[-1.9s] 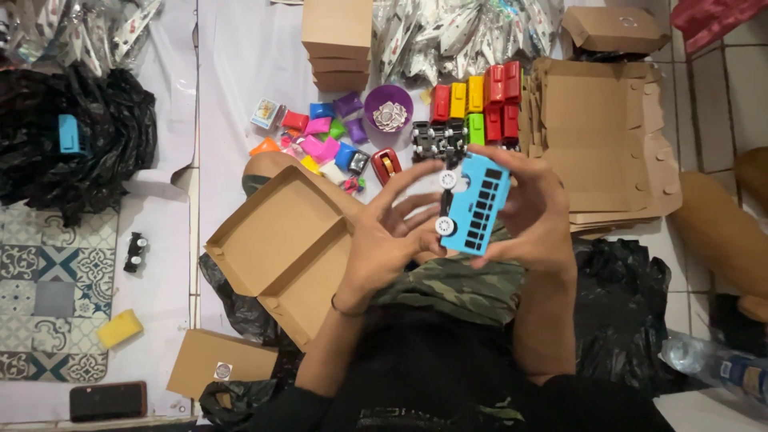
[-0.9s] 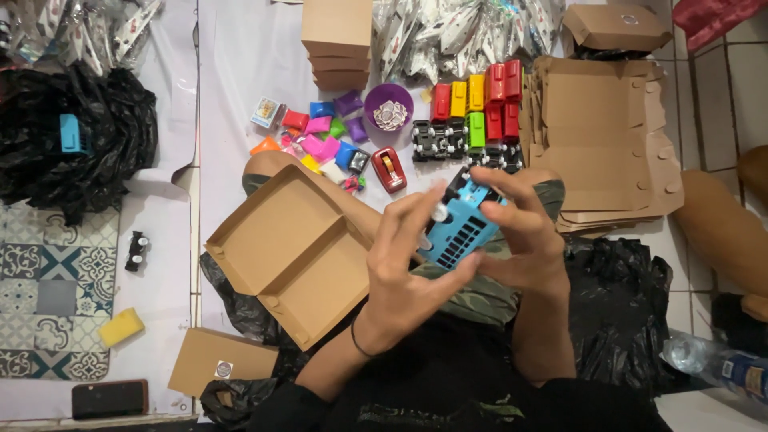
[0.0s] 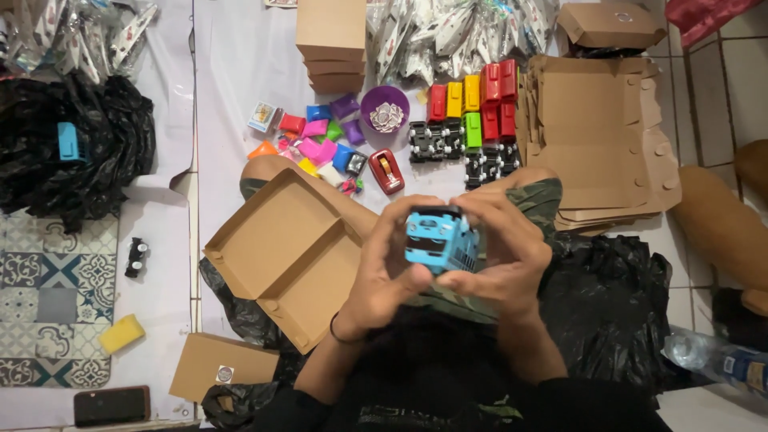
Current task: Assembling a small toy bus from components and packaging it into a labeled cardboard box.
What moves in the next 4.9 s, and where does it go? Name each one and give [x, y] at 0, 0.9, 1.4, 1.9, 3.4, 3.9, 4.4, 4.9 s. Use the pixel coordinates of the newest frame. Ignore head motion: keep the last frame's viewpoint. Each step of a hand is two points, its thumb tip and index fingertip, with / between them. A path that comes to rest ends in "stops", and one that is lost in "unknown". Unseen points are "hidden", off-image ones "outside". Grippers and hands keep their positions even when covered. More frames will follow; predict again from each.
blue toy bus: [439, 240] [422, 250] [427, 253] [426, 254] [438, 232] [447, 202] [451, 193] [462, 184]
left hand: [433, 282]/[435, 199] [378, 216]/[408, 206] [377, 222]/[403, 226] [366, 220]/[394, 223] [479, 266]/[439, 199] [481, 260]/[438, 163] [466, 223]/[437, 167] [467, 221]/[428, 176]
right hand: [430, 278]/[461, 204] [401, 273]/[422, 248] [406, 281]/[457, 237] [403, 280]/[445, 231] [450, 279]/[436, 200] [451, 237]/[440, 196] [488, 186]/[454, 158] [479, 179]/[464, 159]

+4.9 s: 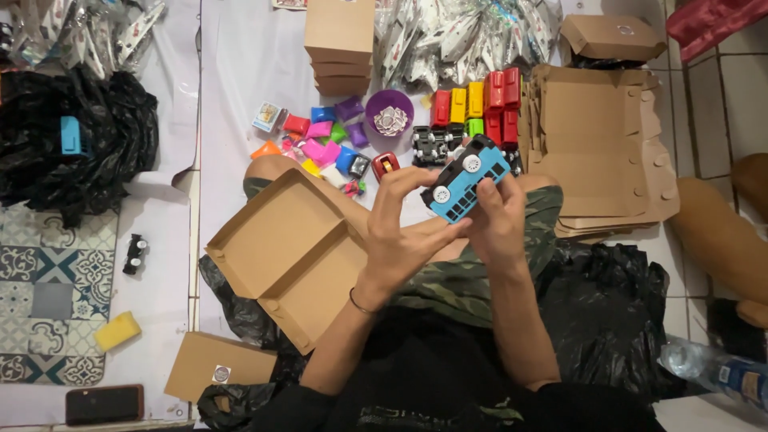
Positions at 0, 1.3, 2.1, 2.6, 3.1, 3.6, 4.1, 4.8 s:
left hand: [471, 218]/[434, 172] [474, 240]/[435, 154] [475, 243]/[455, 165] [472, 248]/[454, 160] [475, 237]/[447, 187] stops
right hand: [484, 177]/[469, 157] [471, 191]/[469, 171] [471, 194]/[471, 164] [469, 194]/[472, 165] [479, 186]/[476, 165] stops

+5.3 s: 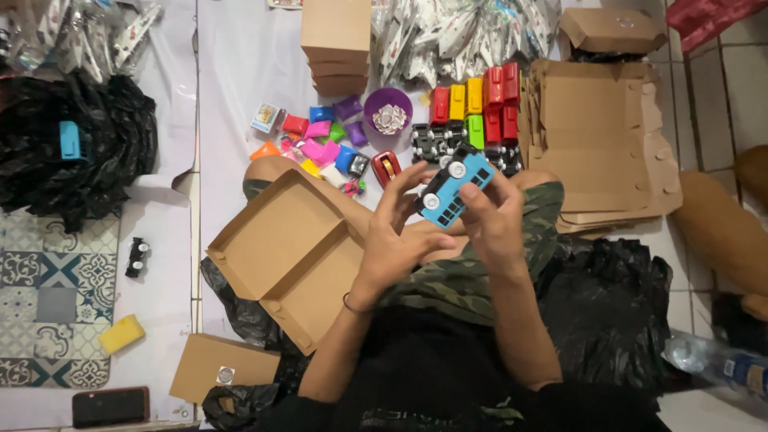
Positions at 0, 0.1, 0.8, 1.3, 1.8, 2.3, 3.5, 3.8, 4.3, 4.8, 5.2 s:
blue toy bus: [455, 187] [447, 190] [423, 202] [543, 291] [573, 299] [569, 281] [257, 226] [263, 230] [273, 225] [320, 210] [445, 172]
black plastic bag: hidden hidden hidden [608, 345] [626, 358] [663, 363] [303, 219] [321, 231] [334, 232] [331, 284] [307, 240]
left hand: [462, 242]/[418, 165] [447, 231]/[423, 179] [429, 222]/[411, 191] [555, 313]/[548, 289] [576, 322]/[565, 293] [583, 304]/[567, 286] [282, 233]/[296, 202] [291, 240]/[308, 206] [321, 238]/[300, 199] [354, 242]/[308, 187] [267, 245]/[251, 207]
right hand: [464, 186]/[463, 163] [450, 189]/[459, 152] [428, 213]/[439, 174] [631, 328]/[640, 319] [615, 328]/[632, 331] [648, 322]/[669, 323] [357, 241]/[360, 218] [390, 188]/[388, 175] [388, 194]/[420, 147] [303, 230]/[292, 173] [457, 155]/[420, 123]

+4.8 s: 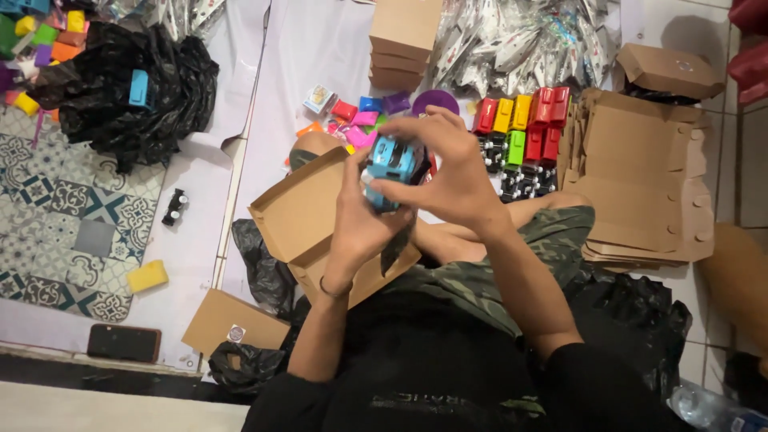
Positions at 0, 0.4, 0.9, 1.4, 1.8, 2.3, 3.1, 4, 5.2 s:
blue toy bus: [392, 168] [520, 154] [473, 202] [434, 209] [452, 208] [434, 202] [385, 277] [392, 206] [442, 213]
black plastic bag: [400, 234] [376, 193] [360, 190] [350, 199] [335, 190] [332, 186] [334, 169] [330, 195] [301, 220]
left hand: [414, 208]/[379, 147] [336, 191]/[325, 154] [306, 190]/[284, 165] [304, 187]/[295, 161] [427, 262]/[422, 228] [368, 227]/[394, 225] [320, 198]/[328, 208] [351, 156]/[319, 187] [428, 172]/[415, 202]
right hand: [376, 182]/[383, 123] [539, 138]/[503, 104] [473, 206]/[440, 185] [433, 232]/[418, 171] [445, 222]/[441, 183] [447, 208]/[411, 184] [386, 275]/[376, 268] [403, 224]/[367, 183] [433, 232]/[420, 210]

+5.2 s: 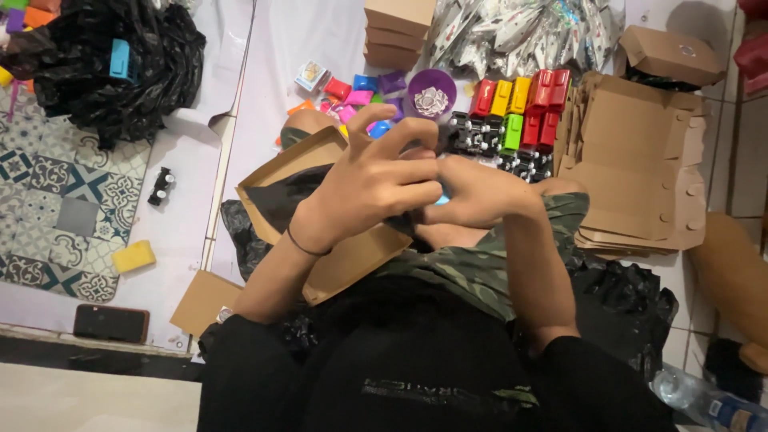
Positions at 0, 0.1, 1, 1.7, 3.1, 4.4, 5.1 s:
blue toy bus: [440, 199] [429, 203] [500, 139] [521, 200] hidden hidden hidden
black plastic bag: [294, 200] [292, 200] [418, 132] [442, 123] [490, 145] [480, 141] [450, 121]
left hand: [429, 154]/[415, 185] [431, 168]/[420, 187] [324, 174]/[332, 149] [348, 108]/[379, 98] [428, 131]/[453, 130] [431, 147]/[420, 128] [397, 133]/[400, 127]
right hand: [431, 218]/[417, 194] [433, 218]/[428, 205] [489, 136]/[498, 106] [533, 145]/[512, 170] [501, 55]/[492, 46] [516, 121]/[520, 106] [463, 199]/[438, 179]

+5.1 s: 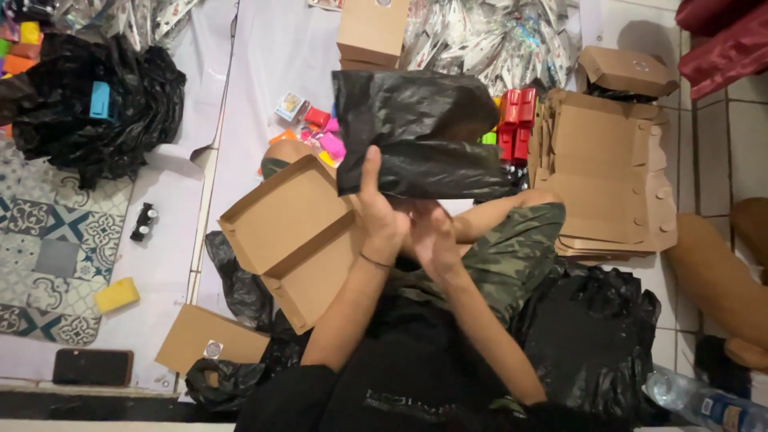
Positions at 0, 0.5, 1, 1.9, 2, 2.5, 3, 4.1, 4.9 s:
black plastic bag: [418, 136] [461, 138] [463, 146] [440, 151] [439, 150] [437, 149] [438, 147] [437, 147] [444, 149]
left hand: [368, 150]/[371, 145] [396, 157]/[390, 147] [409, 164]/[398, 150] [405, 185]/[400, 180] [404, 182]/[400, 177] [398, 177]/[399, 179] [409, 181]/[403, 172] [403, 176]/[394, 171] [399, 179]/[403, 190]
right hand: [438, 208]/[414, 191] [451, 161]/[455, 153] [454, 164]/[463, 138] [450, 172]/[449, 146] [449, 174]/[450, 147] [433, 207]/[447, 165] [435, 181]/[446, 153] [464, 154]/[466, 144] [432, 172]/[449, 136]

